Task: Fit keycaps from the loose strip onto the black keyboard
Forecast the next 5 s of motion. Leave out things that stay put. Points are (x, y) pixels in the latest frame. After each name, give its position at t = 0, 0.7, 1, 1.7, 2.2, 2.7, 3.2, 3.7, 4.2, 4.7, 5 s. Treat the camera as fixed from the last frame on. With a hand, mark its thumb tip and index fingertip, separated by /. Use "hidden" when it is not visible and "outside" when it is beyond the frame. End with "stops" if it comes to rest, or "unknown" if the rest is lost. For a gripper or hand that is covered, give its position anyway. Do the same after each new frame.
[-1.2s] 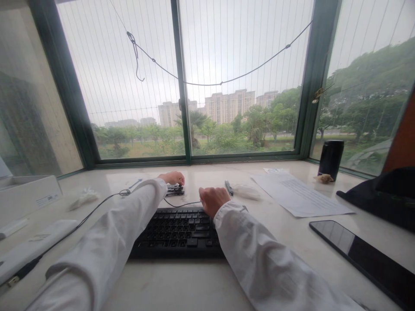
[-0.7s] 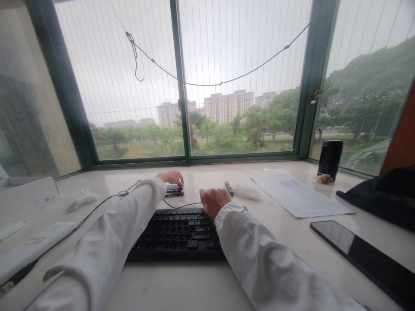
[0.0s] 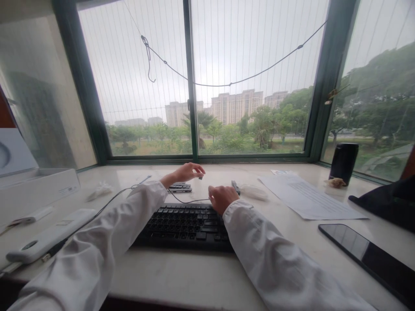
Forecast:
small black keycap: (200, 177) (191, 199) (194, 201) (195, 213) stops
left hand: (204, 175)/(205, 174) (193, 197)/(194, 194) (195, 197)/(197, 195) (191, 216)/(195, 211) (192, 219)/(196, 215) (189, 220)/(194, 217) (190, 220)/(194, 218) (191, 217)/(194, 214) stops
right hand: (212, 196)/(212, 195) (196, 204)/(199, 197) (196, 204)/(199, 198) (195, 216)/(199, 211) (196, 213)/(202, 211) (196, 217)/(199, 212) stops

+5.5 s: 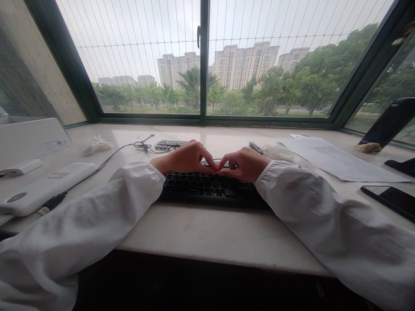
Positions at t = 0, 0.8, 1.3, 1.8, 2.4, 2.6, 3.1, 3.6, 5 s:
left hand: (216, 173)/(217, 171) (215, 174)/(216, 171) (215, 174)/(215, 171) (216, 173)/(217, 171) (207, 172)/(218, 175) (203, 168)/(218, 175) (206, 168)/(216, 178) (216, 172)/(217, 171) (217, 174)/(220, 173)
right hand: (220, 173)/(219, 169) (220, 173)/(218, 170) (220, 174)/(219, 170) (220, 173)/(219, 170) (221, 172)/(219, 172) (223, 173)/(220, 174) (223, 173)/(222, 176) (223, 171)/(219, 170) (227, 162)/(223, 162)

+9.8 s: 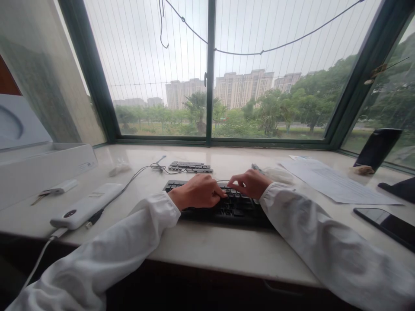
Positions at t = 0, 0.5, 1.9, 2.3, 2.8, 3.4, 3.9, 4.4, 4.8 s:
small black keycap: hidden hidden (204, 162) (217, 158) (217, 181) (222, 193) stops
left hand: (218, 195)/(226, 197) (200, 172)/(200, 176) (206, 163)/(204, 161) (220, 159)/(218, 157) (222, 181)/(219, 180) (222, 195)/(222, 192) stops

